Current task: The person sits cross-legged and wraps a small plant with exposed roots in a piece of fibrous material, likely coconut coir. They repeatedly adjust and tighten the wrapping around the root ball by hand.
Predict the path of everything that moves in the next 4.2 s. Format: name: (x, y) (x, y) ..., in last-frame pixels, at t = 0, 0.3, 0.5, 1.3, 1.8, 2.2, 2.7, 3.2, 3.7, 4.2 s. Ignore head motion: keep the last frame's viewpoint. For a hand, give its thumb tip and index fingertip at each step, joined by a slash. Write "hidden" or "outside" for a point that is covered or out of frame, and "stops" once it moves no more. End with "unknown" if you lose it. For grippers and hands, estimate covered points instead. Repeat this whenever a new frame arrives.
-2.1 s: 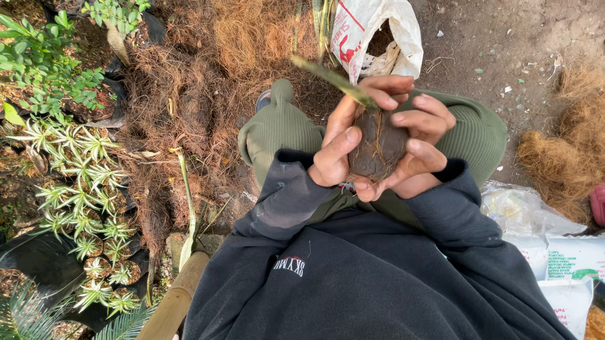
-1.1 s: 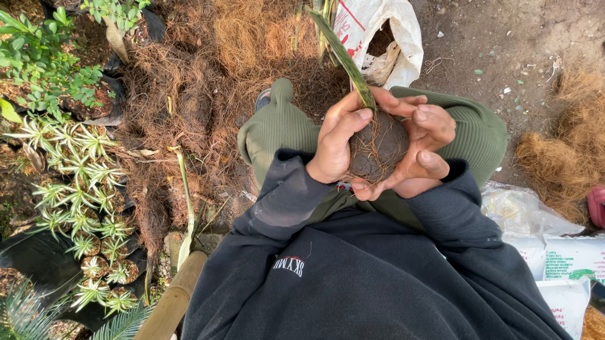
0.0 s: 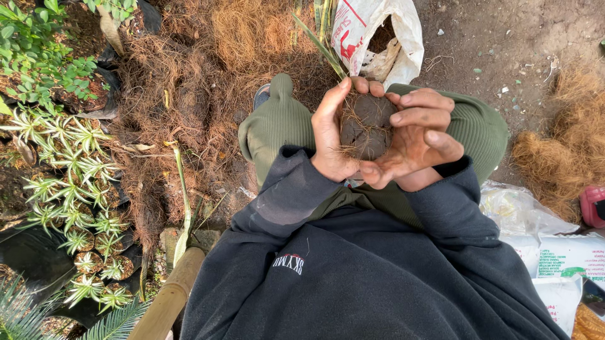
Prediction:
left hand: (340, 81)/(360, 91) (347, 85)/(366, 96) (352, 87)/(369, 103) (351, 85)/(371, 96) (352, 86)/(372, 96) (361, 88)/(376, 95) (362, 84)/(381, 95) (360, 82)/(381, 101) (355, 82)/(388, 87) (355, 79)/(385, 81)
right hand: (358, 169)/(432, 137) (351, 181)/(409, 146) (351, 176)/(408, 154) (349, 159)/(406, 154) (347, 163)/(407, 150) (356, 151)/(415, 147) (341, 172)/(393, 148) (351, 162)/(385, 145) (376, 142)/(402, 118) (377, 131)/(399, 117)

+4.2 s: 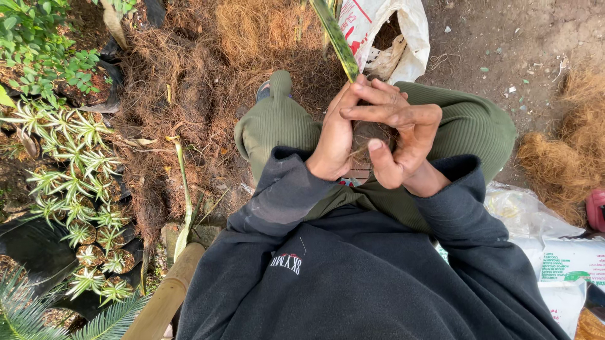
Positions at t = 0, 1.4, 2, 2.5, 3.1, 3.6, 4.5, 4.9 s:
left hand: (354, 77)/(384, 80) (356, 104)/(369, 73) (351, 81)/(390, 80) (347, 79)/(371, 83) (346, 71)/(375, 76) (345, 79)/(375, 84) (354, 81)/(387, 87) (348, 94)/(377, 88)
right hand: (374, 132)/(397, 119) (337, 151)/(351, 114) (361, 139)/(354, 114) (371, 125)/(360, 114) (359, 129)/(362, 110) (364, 118)/(370, 105) (345, 174)/(378, 93) (346, 152)/(373, 108)

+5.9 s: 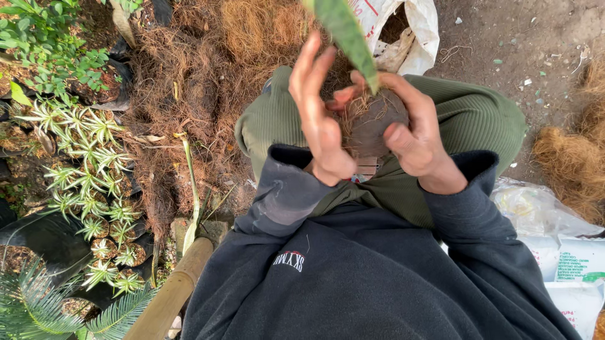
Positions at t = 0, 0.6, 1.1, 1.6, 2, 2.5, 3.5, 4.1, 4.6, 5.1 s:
snake plant cutting with soil root ball: (374, 122) (380, 125) (416, 76) (448, 36) (433, 42) (414, 26) (427, 56) (421, 49) (419, 58) (420, 61)
left hand: (328, 126)/(329, 59) (309, 77)/(339, 55) (360, 17)/(378, 1) (416, 31)/outside (406, 10)/outside outside (409, 7)/outside (388, 1)/(429, 3) outside/(432, 12) outside/(437, 9)
right hand: (393, 135)/(359, 78) (386, 122)/(373, 103) (456, 35)/(424, 20) outside/(450, 1) outside (474, 27)/outside (398, 96)/(473, 52) (441, 66)/(505, 39) (410, 108)/(477, 73) (410, 107)/(489, 75)

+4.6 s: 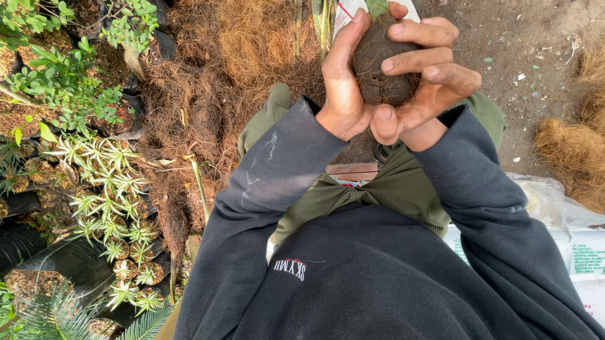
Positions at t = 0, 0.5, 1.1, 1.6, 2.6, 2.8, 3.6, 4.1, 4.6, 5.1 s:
snake plant cutting with soil root ball: (384, 64) (384, 67) (387, 68) (390, 69) (392, 71) (393, 73) (380, 74) (384, 78) (386, 80) (376, 76)
left hand: (351, 18)/(393, 24) (350, 17)/(397, 21) (360, 16)/(400, 22) (362, 26)/(401, 26) (362, 29)/(405, 28) (362, 32)/(404, 27) (364, 32)/(397, 27) (372, 39)/(401, 32) (382, 57)/(403, 34) (334, 45)/(375, 17)
right hand: (380, 109)/(431, 72) (379, 108)/(439, 71) (381, 102)/(417, 74) (388, 103)/(423, 75) (382, 116)/(434, 95) (375, 120)/(419, 103) (380, 121)/(424, 92) (378, 115)/(412, 99) (380, 122)/(419, 96) (358, 126)/(406, 46)

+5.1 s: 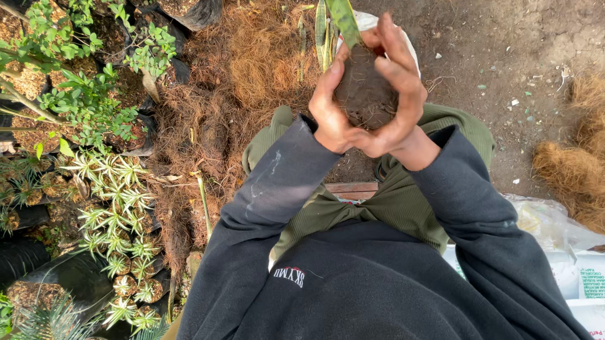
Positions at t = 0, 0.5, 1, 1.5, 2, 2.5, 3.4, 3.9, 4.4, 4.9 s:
snake plant cutting with soil root ball: (366, 90) (367, 86) (365, 90) (369, 91) (377, 87) (375, 87) (366, 81) (361, 77) (361, 91) (361, 96)
left hand: (329, 65)/(365, 41) (329, 62)/(374, 46) (333, 63)/(370, 42) (339, 66)/(369, 43) (350, 50)/(381, 40) (348, 49)/(373, 50) (345, 56)/(372, 41) (325, 46)/(359, 36) (358, 64)/(360, 64) (352, 70)/(361, 73)
right hand: (349, 133)/(387, 63) (353, 101)/(357, 72) (377, 106)/(377, 82) (388, 98)/(390, 78) (368, 93)/(385, 79) (371, 86)/(397, 77) (382, 95)/(411, 61) (360, 105)/(382, 38) (352, 122)/(397, 57) (360, 119)/(404, 67)

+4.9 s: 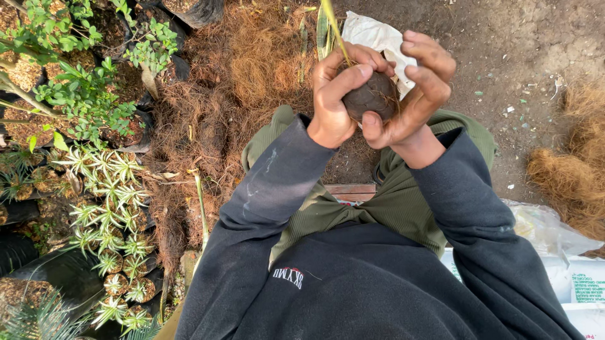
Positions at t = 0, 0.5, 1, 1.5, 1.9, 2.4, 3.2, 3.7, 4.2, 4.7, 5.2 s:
snake plant cutting with soil root ball: (370, 95) (382, 97) (393, 105) (387, 98) (395, 94) (390, 100) (383, 104) (380, 107) (375, 109) (393, 83) (373, 92)
left hand: (362, 70)/(370, 73) (376, 91)/(393, 80) (384, 91)/(404, 72) (371, 65)/(381, 86) (378, 65)/(390, 47) (372, 70)/(386, 79) (369, 63)/(400, 53) (367, 62)/(396, 62) (362, 70)/(387, 69) (351, 56)/(383, 43) (360, 68)/(372, 72)
right hand: (368, 118)/(415, 68) (389, 120)/(440, 49) (388, 125)/(452, 59) (368, 149)/(417, 91) (396, 132)/(452, 60) (393, 107)/(425, 64) (375, 127)/(419, 95) (393, 117)/(422, 95) (398, 105)/(421, 86) (432, 82)/(455, 46) (417, 80)/(417, 39)

